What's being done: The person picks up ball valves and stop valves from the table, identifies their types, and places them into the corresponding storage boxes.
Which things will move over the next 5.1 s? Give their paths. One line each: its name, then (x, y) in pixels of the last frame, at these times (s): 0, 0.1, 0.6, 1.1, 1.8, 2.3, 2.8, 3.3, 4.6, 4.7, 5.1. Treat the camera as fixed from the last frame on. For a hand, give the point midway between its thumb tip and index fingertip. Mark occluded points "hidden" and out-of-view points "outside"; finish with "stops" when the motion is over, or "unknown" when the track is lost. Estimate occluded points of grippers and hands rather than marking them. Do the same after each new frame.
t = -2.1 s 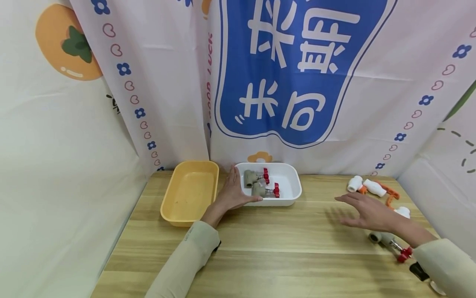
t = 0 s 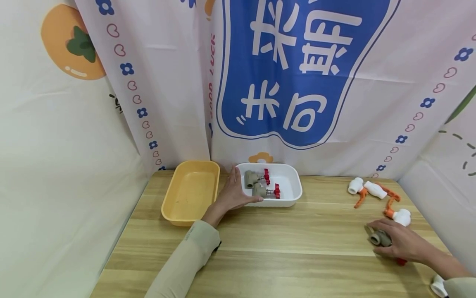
grey stop valve with red handwheel: (385, 241) (385, 241) (384, 240) (382, 237) (379, 232) (376, 230) (372, 227) (368, 222) (345, 207) (343, 206) (334, 202)
right hand: (361, 238) (361, 238) (362, 239) (361, 237) (360, 232) (357, 230) (354, 225) (348, 221) (327, 208) (325, 207) (317, 201)

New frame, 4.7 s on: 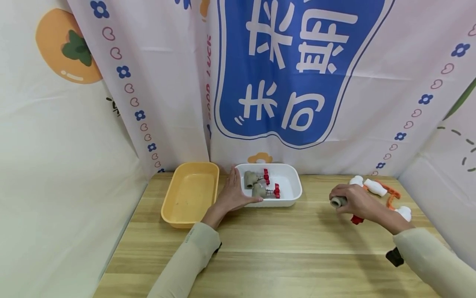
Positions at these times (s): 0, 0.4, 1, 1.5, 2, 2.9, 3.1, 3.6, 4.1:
grey stop valve with red handwheel: (343, 204) (334, 201) (325, 190) (317, 185) (307, 180) (287, 174) (285, 174) (282, 175) (281, 176)
right hand: (325, 206) (317, 200) (308, 191) (301, 186) (289, 182) (272, 175) (269, 175) (268, 175) (265, 176)

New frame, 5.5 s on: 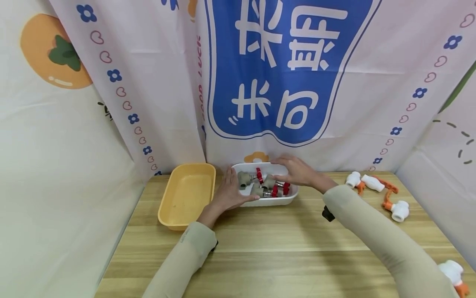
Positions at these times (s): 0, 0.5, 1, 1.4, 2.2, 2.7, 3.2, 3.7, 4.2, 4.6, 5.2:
yellow plastic storage box: (187, 196) (187, 196) (187, 196) (187, 196) (187, 196) (187, 196) hidden hidden hidden (197, 196) hidden
left hand: (239, 181) (236, 178) (215, 176) (198, 174) (180, 180) unknown
right hand: (265, 171) (271, 173) (284, 176) (294, 180) (316, 189) (332, 196) (341, 199) (346, 196) (348, 187) (348, 182) (347, 180)

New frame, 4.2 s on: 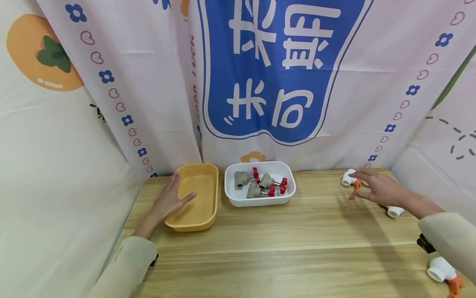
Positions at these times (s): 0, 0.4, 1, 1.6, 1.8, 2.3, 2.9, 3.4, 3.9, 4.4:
right hand: (344, 185) (344, 180) (343, 178) (339, 179) (337, 179) (338, 180) (336, 181) (336, 182) (334, 181) (333, 177)

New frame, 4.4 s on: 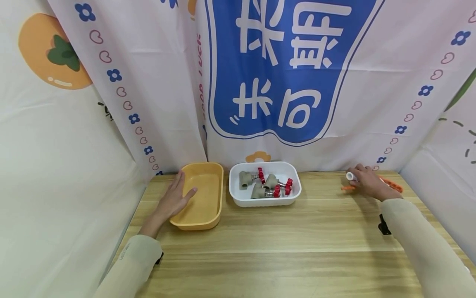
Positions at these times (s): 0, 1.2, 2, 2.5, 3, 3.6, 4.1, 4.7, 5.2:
white ball valve with orange lever: (351, 179) (347, 173) (332, 174) (316, 174) (296, 176) (273, 176) (259, 175) (244, 172) (233, 170)
right hand: (340, 179) (335, 176) (319, 176) (303, 178) (282, 178) (262, 179) (248, 177) (234, 176) (223, 173)

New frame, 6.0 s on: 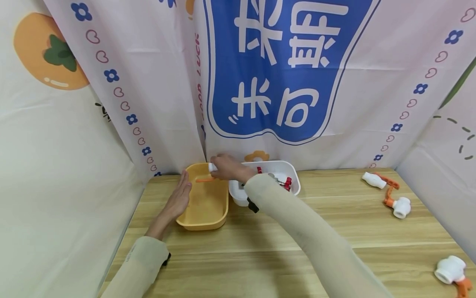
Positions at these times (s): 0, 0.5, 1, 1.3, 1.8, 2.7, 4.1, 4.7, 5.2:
right hand: (205, 171) (203, 172) (201, 176) (201, 177) (202, 174) (203, 172) (223, 180) (240, 187) (255, 189)

